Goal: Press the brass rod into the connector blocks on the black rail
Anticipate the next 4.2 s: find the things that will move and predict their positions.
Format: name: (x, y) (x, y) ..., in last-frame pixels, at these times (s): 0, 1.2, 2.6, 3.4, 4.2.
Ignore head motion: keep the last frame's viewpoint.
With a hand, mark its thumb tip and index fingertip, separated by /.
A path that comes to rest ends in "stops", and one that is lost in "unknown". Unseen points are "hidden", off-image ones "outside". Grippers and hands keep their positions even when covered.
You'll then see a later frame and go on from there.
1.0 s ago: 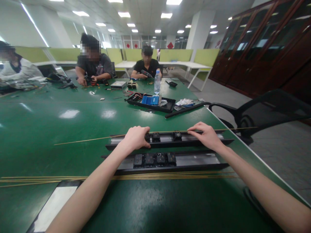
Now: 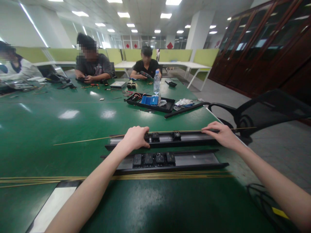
right hand: (204, 131)/(202, 130) (229, 118)/(225, 115) (199, 123)/(195, 120) (184, 133)/(179, 131) (184, 132)/(180, 133)

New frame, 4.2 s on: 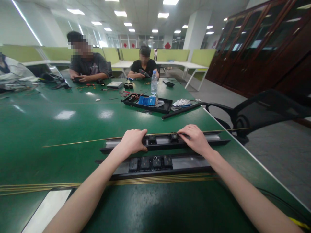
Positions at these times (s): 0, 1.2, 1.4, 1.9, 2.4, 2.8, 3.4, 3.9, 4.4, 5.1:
right hand: (181, 134)/(178, 134) (181, 134)/(176, 134) (181, 134)/(176, 133) (180, 134)/(177, 134) (180, 134)/(177, 134) (180, 133)/(177, 133) (180, 134)/(177, 134) (181, 134)/(176, 133) (182, 133)/(180, 135) (188, 133)/(186, 134)

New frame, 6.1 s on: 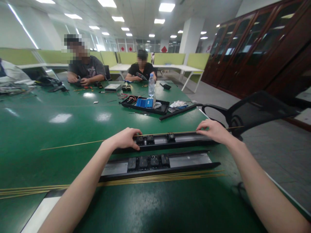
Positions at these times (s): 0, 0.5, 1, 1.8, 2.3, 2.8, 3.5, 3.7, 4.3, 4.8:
right hand: (197, 131)/(198, 132) (203, 131)/(202, 132) (211, 126)/(210, 126) (186, 132)/(179, 122) (178, 134)/(171, 133) (178, 134)/(172, 134) (177, 134)/(173, 134) (177, 134)/(173, 134) (177, 134)/(174, 134) (179, 133)/(178, 134)

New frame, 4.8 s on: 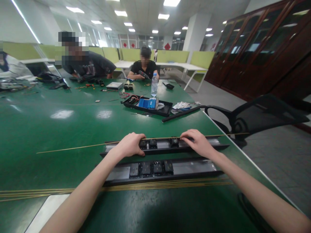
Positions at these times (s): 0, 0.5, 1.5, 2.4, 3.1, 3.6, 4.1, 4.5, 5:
right hand: (182, 138)/(181, 139) (187, 138)/(186, 138) (203, 137)/(201, 136) (210, 137)/(209, 136) (221, 132)/(218, 129) (201, 133)/(196, 128) (182, 139)/(179, 137) (181, 139)/(178, 137) (181, 139)/(176, 138)

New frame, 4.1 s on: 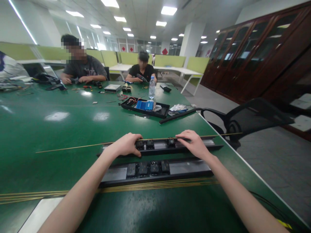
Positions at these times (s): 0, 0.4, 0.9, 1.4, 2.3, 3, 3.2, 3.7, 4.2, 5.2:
right hand: (179, 139)/(176, 137) (177, 139)/(175, 138) (177, 139)/(172, 138) (176, 139)/(172, 137) (177, 139)/(172, 138) (177, 139)/(173, 138) (177, 139)/(172, 139) (177, 139)/(173, 138) (180, 139)/(178, 138) (195, 138)/(192, 137)

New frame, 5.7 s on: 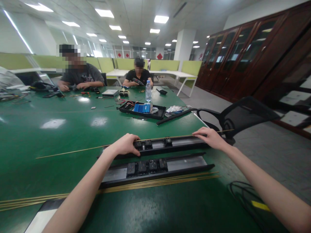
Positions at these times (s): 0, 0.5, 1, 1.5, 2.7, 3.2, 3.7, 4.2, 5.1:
right hand: (196, 135)/(192, 135) (198, 135)/(195, 135) (202, 134)/(198, 134) (206, 129)/(201, 123) (178, 136)/(172, 134) (175, 138)/(169, 138) (173, 139)/(167, 138) (173, 138)/(167, 138) (175, 138)/(170, 137)

